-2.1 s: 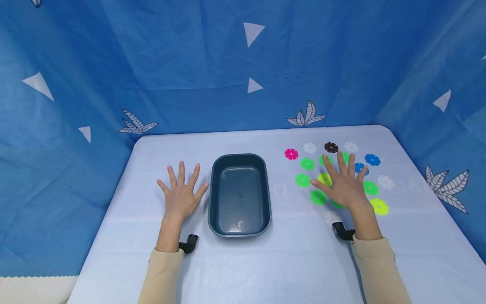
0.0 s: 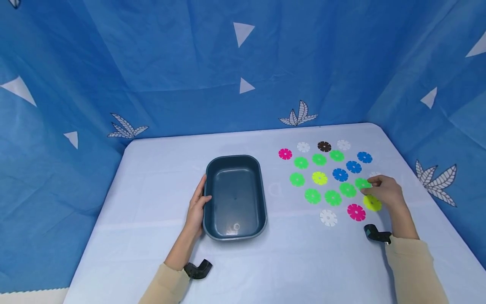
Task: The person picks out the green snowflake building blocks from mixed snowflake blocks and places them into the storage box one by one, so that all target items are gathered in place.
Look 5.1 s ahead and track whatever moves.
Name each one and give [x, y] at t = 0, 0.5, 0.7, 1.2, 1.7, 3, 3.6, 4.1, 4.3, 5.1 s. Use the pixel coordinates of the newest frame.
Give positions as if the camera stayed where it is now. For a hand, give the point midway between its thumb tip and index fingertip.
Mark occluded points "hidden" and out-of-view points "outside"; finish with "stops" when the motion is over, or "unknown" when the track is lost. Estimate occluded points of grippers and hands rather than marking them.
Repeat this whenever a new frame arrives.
green snowflake block: [364, 184] [363, 184] [363, 184] [361, 179] [311, 165] [228, 174] [226, 178] stops
right hand: [371, 188] [372, 189] [373, 188] [370, 180] [318, 165] [231, 173] [228, 176] [227, 175] [227, 175] [315, 177]

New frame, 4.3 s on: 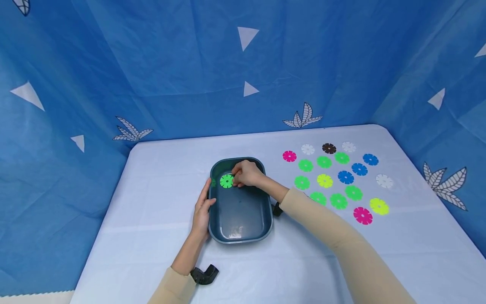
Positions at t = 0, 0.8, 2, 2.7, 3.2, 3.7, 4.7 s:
green snowflake block: [354, 193] [354, 193] [354, 193] [355, 191] [356, 186] [333, 179] [239, 182]
right hand: [230, 177] [320, 180] [356, 193] [360, 191] [365, 185] [340, 178] [242, 180]

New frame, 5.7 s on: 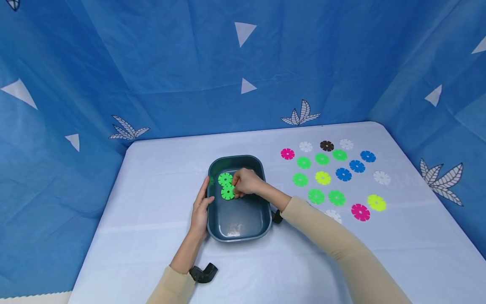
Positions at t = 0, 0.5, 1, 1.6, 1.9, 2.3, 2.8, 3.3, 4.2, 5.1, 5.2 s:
right hand: [231, 191] [230, 191] [230, 191] [230, 191] [232, 185] [279, 185] [336, 190] [343, 192] [340, 199] [343, 191] [341, 187]

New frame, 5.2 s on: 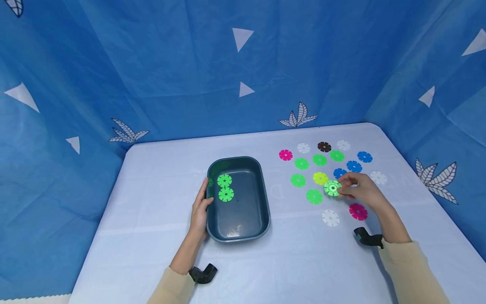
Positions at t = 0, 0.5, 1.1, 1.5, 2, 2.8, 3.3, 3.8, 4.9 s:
green snowflake block: [333, 188] [292, 182] [241, 189] [231, 199] [229, 208] stops
right hand: [339, 187] [298, 181] [246, 187] [233, 198] [231, 206] [231, 208] [231, 207] [231, 198] [318, 192]

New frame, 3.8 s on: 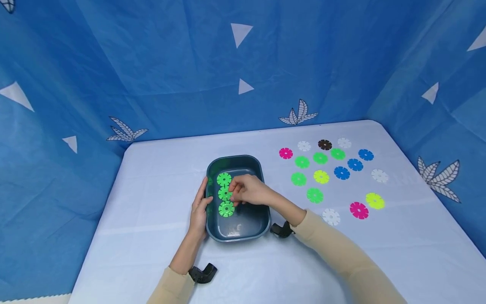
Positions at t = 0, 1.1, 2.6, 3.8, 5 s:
green snowflake block: [314, 195] [314, 195] [316, 195] [248, 193] [229, 225]
right hand: [230, 197] [319, 191] [321, 195] [252, 192] [231, 224]

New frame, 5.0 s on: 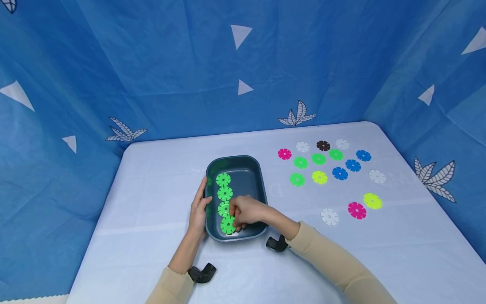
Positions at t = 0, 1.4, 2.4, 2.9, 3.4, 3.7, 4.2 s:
right hand: [231, 224] [231, 225] [294, 173] [301, 173] [299, 178] stops

